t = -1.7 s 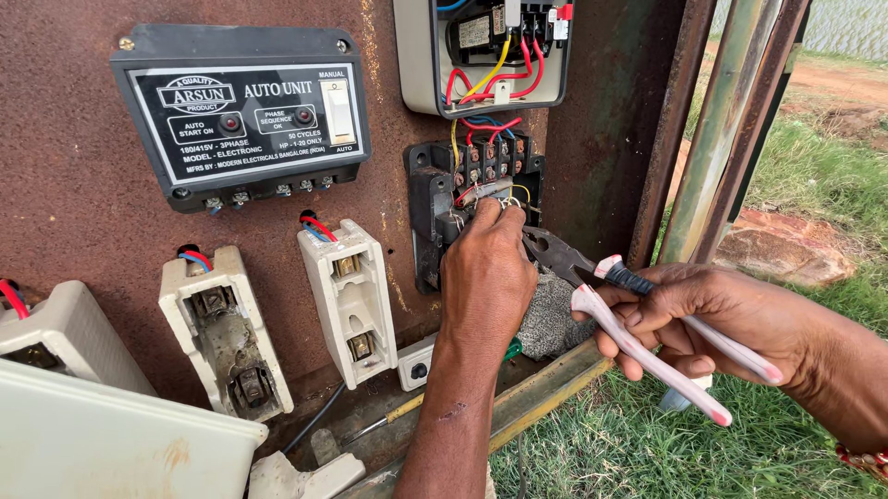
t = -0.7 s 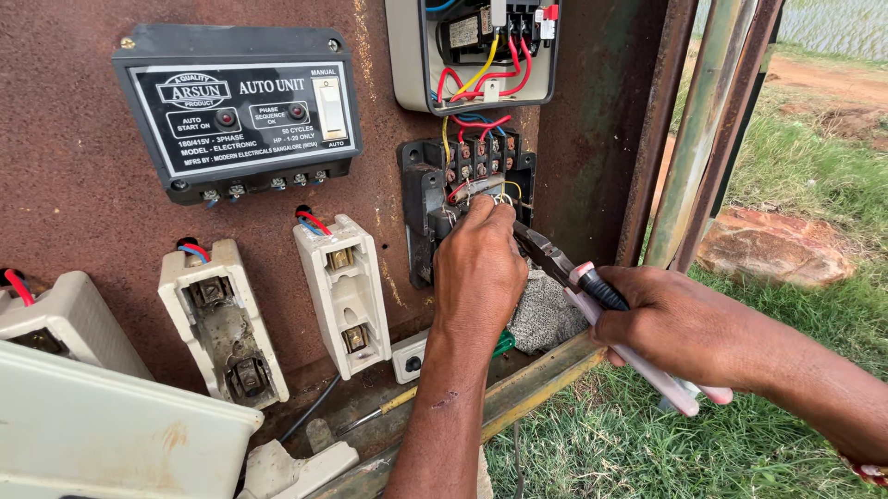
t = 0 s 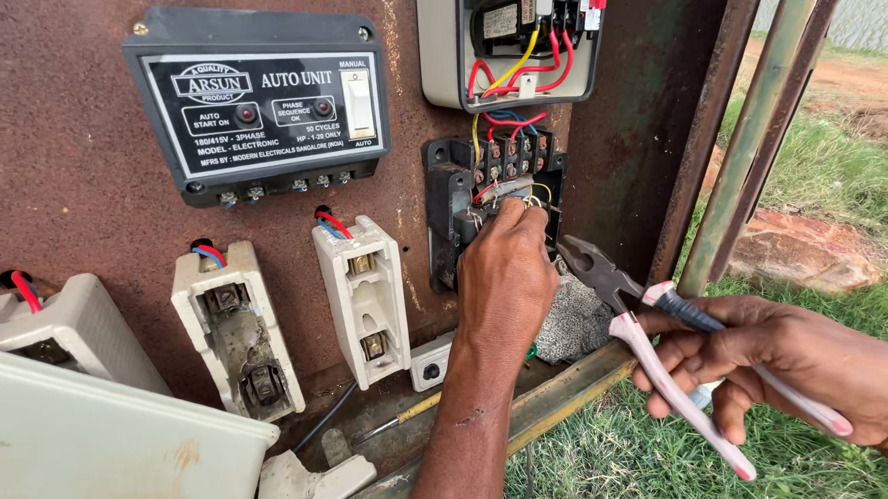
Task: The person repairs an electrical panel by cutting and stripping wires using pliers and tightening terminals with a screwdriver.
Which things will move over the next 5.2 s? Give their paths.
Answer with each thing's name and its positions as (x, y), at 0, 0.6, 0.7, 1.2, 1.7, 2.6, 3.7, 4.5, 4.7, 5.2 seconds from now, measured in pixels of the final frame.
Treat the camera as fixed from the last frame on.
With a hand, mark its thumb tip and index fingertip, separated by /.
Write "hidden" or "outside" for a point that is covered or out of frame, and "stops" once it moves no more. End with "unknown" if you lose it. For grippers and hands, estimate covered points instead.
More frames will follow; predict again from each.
pink-handled pliers: (635, 305) (612, 298) (608, 299) (638, 356) (539, 374) (518, 348) (519, 380) stops
screwdriver with green handle and yellow shaft: (430, 402) (430, 402) (430, 402) (430, 402) (430, 402) (475, 396) (569, 263) (601, 212) (591, 201) (534, 183)
left hand: (536, 245)/(539, 229) (532, 243)/(531, 227) (530, 241)/(533, 220) (538, 241)/(539, 226) (531, 219)/(535, 220) (465, 421)/(454, 385) (584, 299)/(585, 241) (527, 216)/(522, 211) (522, 190)/(514, 201) (524, 214)/(519, 200)
right hand: (686, 350)/(651, 328) (641, 333)/(629, 342) (645, 335)/(628, 341) (680, 404)/(674, 397) (583, 398)/(523, 357) (557, 349)/(558, 306) (634, 328)/(632, 320) (581, 265)/(565, 260) (567, 242)/(555, 221) (521, 215)/(517, 208)

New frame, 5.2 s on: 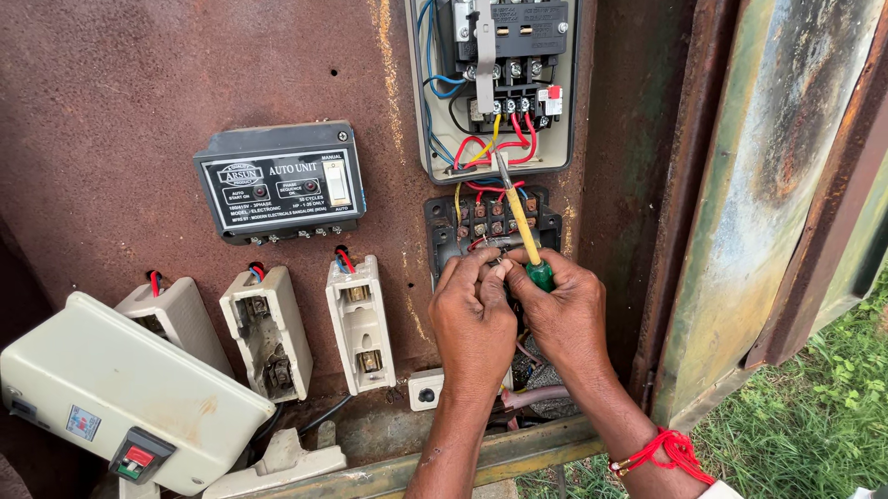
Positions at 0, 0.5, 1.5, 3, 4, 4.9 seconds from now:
screwdriver with green handle and yellow shaft: (529, 240) (519, 227) (522, 221) (521, 235) (508, 234) (513, 227)
left hand: (497, 269)/(497, 255) (489, 268)/(493, 245) (492, 274)/(491, 237) (490, 253)/(464, 196) (486, 247)/(462, 199) (480, 254)/(460, 198)
right hand: (508, 268)/(511, 261) (505, 256)/(506, 250) (503, 249)/(502, 249) (501, 257)/(501, 249) (499, 251)/(498, 250) (499, 249)/(500, 241)

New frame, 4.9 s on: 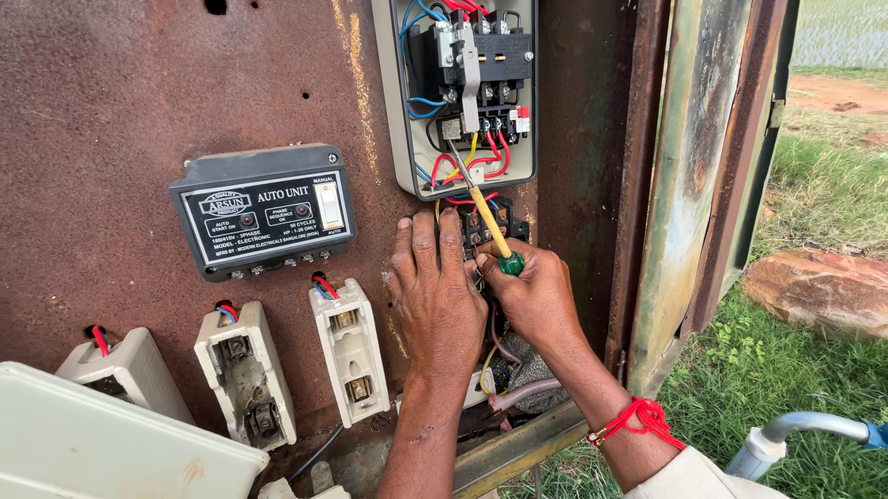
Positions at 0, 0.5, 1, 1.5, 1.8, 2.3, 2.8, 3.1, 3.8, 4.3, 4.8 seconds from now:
screwdriver with green handle and yellow shaft: (497, 236) (494, 249) (485, 269) (471, 282) (472, 281) (537, 294) (557, 322) (553, 314) (551, 308) (546, 307) (544, 300)
right hand: (484, 258)/(481, 251) (485, 267)/(489, 254) (493, 279)/(486, 253) (477, 264)/(487, 257) (478, 268)/(485, 259) (547, 331)/(563, 311) (574, 366)/(590, 331) (583, 369)/(581, 326) (590, 363)/(575, 321) (589, 360)/(574, 321) (595, 361)/(573, 309)

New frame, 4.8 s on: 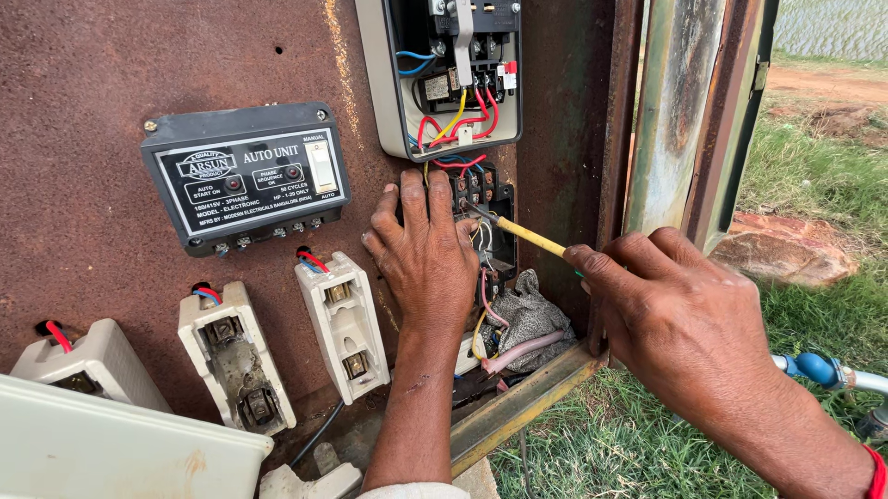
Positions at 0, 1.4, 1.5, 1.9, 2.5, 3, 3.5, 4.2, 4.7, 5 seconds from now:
screwdriver with green handle and yellow shaft: (549, 245) (541, 228) (541, 234) (537, 226) (547, 227) (545, 222) (590, 216) hidden hidden hidden
left hand: (466, 227)/(436, 172) (461, 226)/(434, 172) (464, 224)/(433, 171) (461, 226)/(432, 171) (463, 224)/(435, 169) (464, 227)/(438, 172) (595, 216)/(578, 203) (603, 239)/(576, 233) (615, 228)/(602, 193) (630, 236)/(604, 218)
right hand: (603, 300)/(579, 251) (556, 255)/(612, 247) (577, 274)/(628, 267) (578, 252)/(630, 256) (580, 273)/(628, 236) (543, 237)/(605, 251) (625, 117)/(633, 183) (809, 122)/(702, 226) (732, 179)/(685, 248) (823, 139)/(716, 223)

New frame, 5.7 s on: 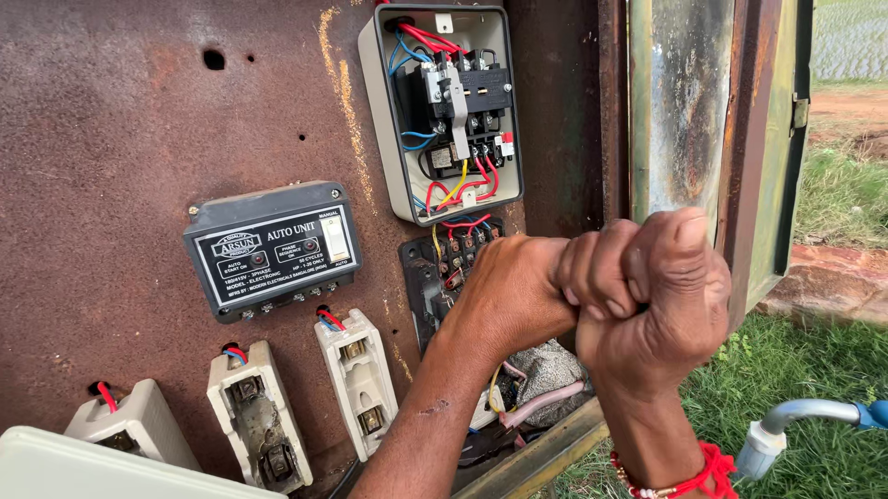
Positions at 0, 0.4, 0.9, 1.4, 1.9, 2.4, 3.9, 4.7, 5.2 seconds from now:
screwdriver with green handle and yellow shaft: hidden hidden (567, 272) (593, 243) (594, 242) (597, 244) (563, 255) (577, 255) (562, 248)
left hand: (600, 303)/(578, 281) (571, 308)/(561, 286) (481, 264)/(499, 236) (457, 259)/(464, 229) (451, 273)/(465, 226) (470, 264)/(470, 224) (478, 262)/(466, 220) stops
right hand: (705, 210)/(647, 293) (680, 222)/(640, 288) (761, 202)/(674, 276) (878, 198)/(725, 255) (865, 203)/(726, 251) (841, 204)/(736, 238) (720, 264)/(638, 319) (765, 248)/(663, 296) (733, 238)/(643, 286)

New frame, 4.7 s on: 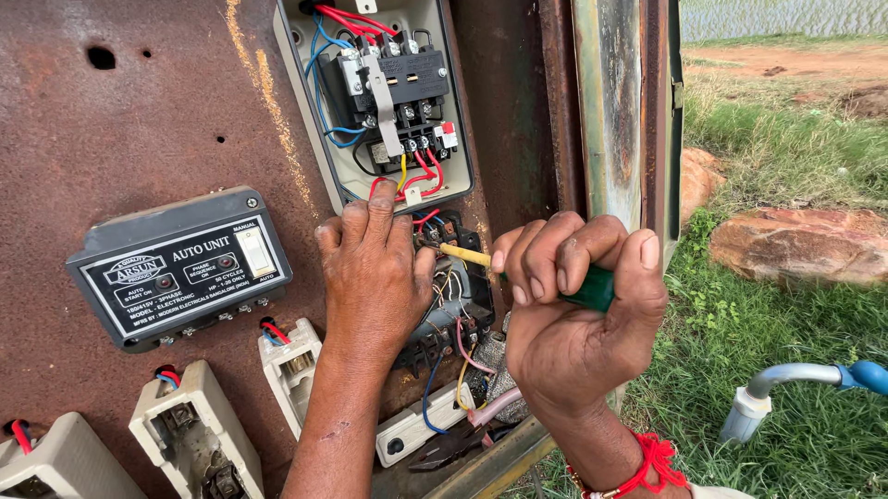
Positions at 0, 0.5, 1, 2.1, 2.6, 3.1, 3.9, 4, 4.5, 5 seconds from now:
screwdriver with green handle and yellow shaft: (487, 259) (469, 255) (430, 249) hidden hidden hidden (432, 265) (425, 269) (460, 268) (466, 267)
left hand: (430, 256)/(405, 226) (425, 261)/(404, 224) (419, 262)/(401, 220) (502, 209)/(473, 257) (521, 283)/(503, 264) (550, 257)/(506, 256) (443, 267)/(435, 232) (422, 265)/(415, 230) (397, 257)/(396, 214) (392, 250)/(404, 226)
right hand: (660, 242)/(573, 295) (622, 237)/(552, 286) (540, 254)/(533, 312) (502, 294)/(549, 306) (565, 247)/(532, 270) (573, 253)/(556, 303) (559, 201)/(532, 285) (508, 247)/(520, 308) (489, 298)/(525, 280) (517, 317)/(498, 279)

